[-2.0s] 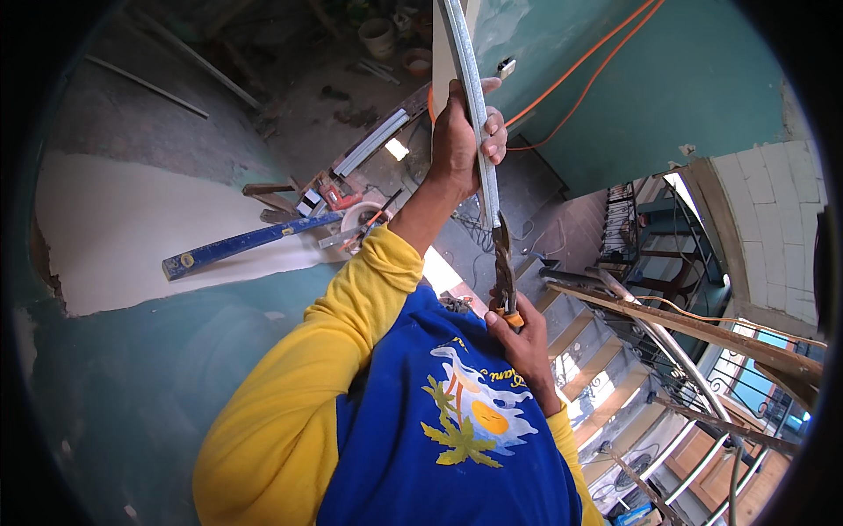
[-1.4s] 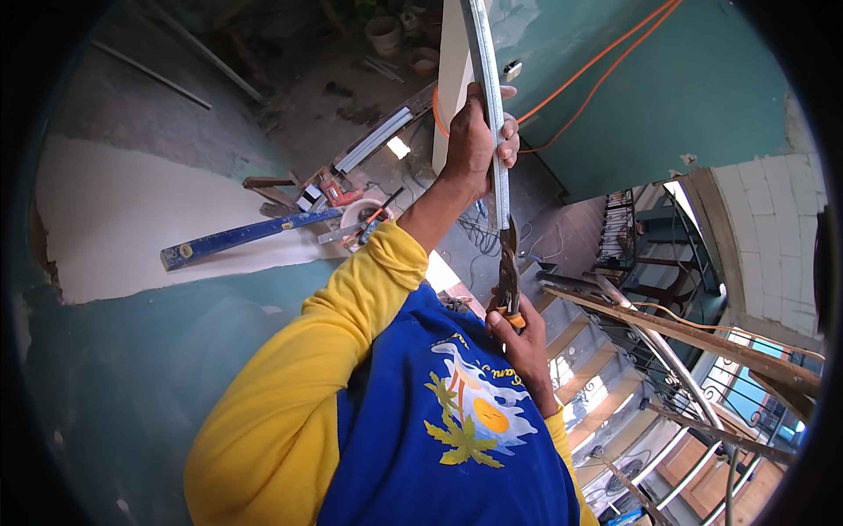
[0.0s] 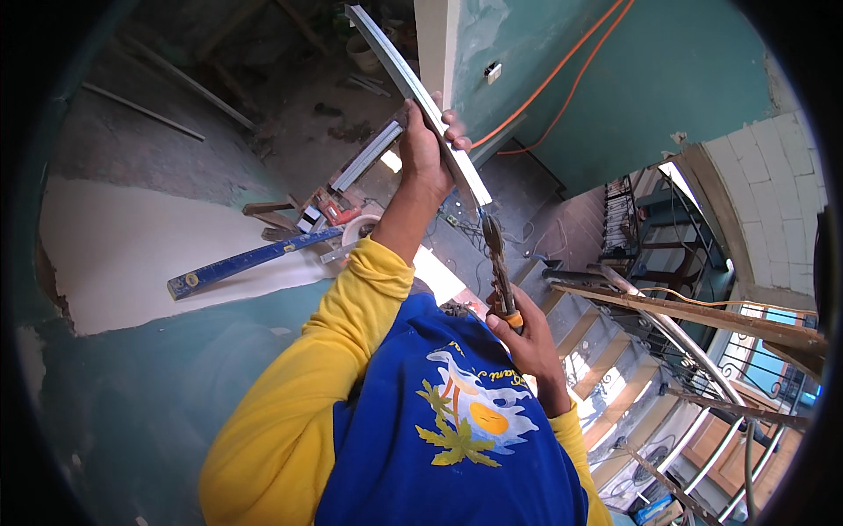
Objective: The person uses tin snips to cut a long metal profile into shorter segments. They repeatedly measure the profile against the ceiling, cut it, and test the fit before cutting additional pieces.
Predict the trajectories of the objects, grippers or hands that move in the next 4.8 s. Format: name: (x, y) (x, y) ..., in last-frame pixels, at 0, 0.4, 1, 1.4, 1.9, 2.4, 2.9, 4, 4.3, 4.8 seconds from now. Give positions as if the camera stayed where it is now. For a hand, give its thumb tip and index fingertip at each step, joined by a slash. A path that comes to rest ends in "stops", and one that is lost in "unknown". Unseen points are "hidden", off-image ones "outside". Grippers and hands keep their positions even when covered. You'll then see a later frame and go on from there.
silver metal profile: (425, 100) (427, 98) (436, 103) (445, 136) (441, 149) (450, 150) (454, 170) (455, 150) (471, 170) (467, 156)
tin snips with orange handles: (502, 276) (505, 277) (504, 282) (503, 273) (549, 308) (513, 259) (510, 257) (501, 256) (546, 250) (513, 259)
left hand: (405, 99)/(439, 98) (412, 101)/(446, 100) (427, 100)/(452, 109) (447, 137)/(457, 150) (462, 134)/(454, 150) (470, 139)/(462, 153) (469, 150)/(459, 163) (474, 139)/(464, 153) (469, 139)/(467, 155) (467, 131)/(463, 149)
right hand: (488, 322)/(494, 290) (491, 321)/(494, 304) (487, 326)/(494, 297) (487, 304)/(494, 276) (510, 303)/(529, 278) (508, 294)/(523, 276) (501, 292)/(513, 277) (502, 290)/(512, 270) (510, 271)/(519, 255) (506, 285)/(519, 261)

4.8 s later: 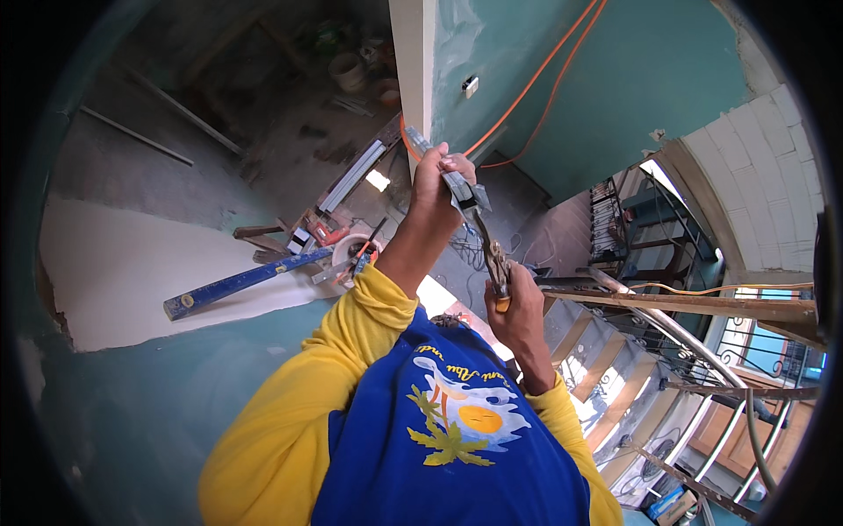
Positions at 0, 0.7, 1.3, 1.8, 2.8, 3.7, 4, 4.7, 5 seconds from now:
silver metal profile: (445, 168) (468, 178) (459, 173) (435, 161) (488, 146) (495, 148) (497, 149) stops
tin snips with orange handles: (495, 263) (529, 260) (524, 229) (520, 265) (469, 284) stops
left hand: (445, 145)/(441, 162) (469, 153)/(496, 161) (459, 153)/(480, 161) (439, 145)/(461, 153) (476, 134)/(520, 147) (481, 138)/(524, 153) (484, 140)/(527, 158) (485, 143)/(531, 161) (485, 148)/(527, 165)
right hand: (490, 289)/(502, 264) (481, 257)/(506, 230) (473, 246)/(504, 225) (489, 295)/(499, 260) (470, 330)/(458, 290) (469, 328)/(455, 289) (467, 327)/(453, 288) (473, 326)/(460, 302) (469, 328)/(450, 297)

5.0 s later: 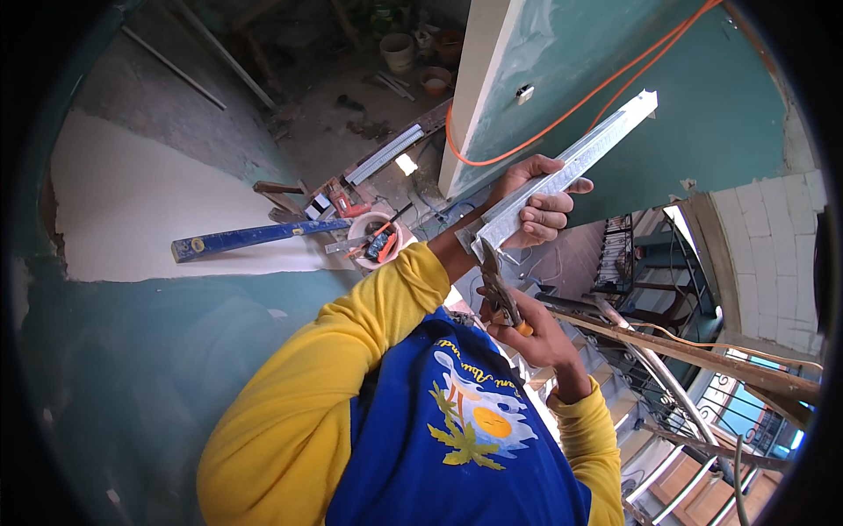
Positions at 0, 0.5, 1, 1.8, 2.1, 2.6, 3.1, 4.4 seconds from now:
silver metal profile: (565, 171) (564, 170) (500, 117) (415, 117) (448, 129) (452, 142) (445, 146) (439, 145)
tin snips with orange handles: (501, 291) (498, 292) (519, 282) (532, 273) (530, 266) (550, 272) (553, 258) (554, 253)
left hand: (553, 161)/(589, 188) (550, 164)/(589, 189) (517, 137)/(515, 137) (437, 103)/(431, 113) (485, 127)/(466, 116) (511, 148)/(488, 137) (515, 156)/(491, 145) (516, 156)/(496, 147)
right hand: (495, 331)/(482, 297) (487, 326)/(492, 317) (513, 306)/(524, 298) (506, 312)/(512, 281) (501, 300)/(514, 272) (518, 295)/(537, 270) (522, 279)/(541, 256) (524, 272)/(535, 260)

